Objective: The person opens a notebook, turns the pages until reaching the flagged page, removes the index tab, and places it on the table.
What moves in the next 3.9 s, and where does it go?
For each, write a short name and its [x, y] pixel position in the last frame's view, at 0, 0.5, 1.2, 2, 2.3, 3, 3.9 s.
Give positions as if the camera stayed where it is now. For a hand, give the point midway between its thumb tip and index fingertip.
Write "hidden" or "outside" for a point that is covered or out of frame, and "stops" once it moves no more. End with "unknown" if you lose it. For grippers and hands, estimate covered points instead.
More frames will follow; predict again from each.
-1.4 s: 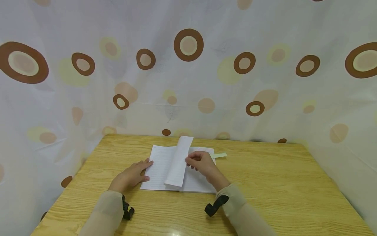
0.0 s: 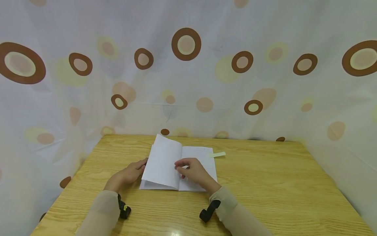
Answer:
left hand: [156, 160] [155, 159] [159, 164] [159, 167] [159, 168] unknown
right hand: [182, 165] [181, 169] [180, 173] [179, 172] [180, 170] [188, 163] [197, 156]

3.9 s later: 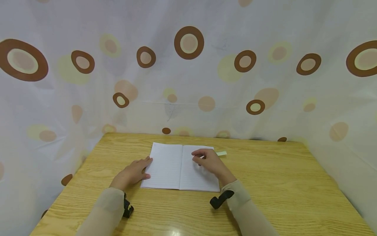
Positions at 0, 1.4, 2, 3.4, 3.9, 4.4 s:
right hand: [199, 155] [216, 148] [223, 146] [230, 150] stops

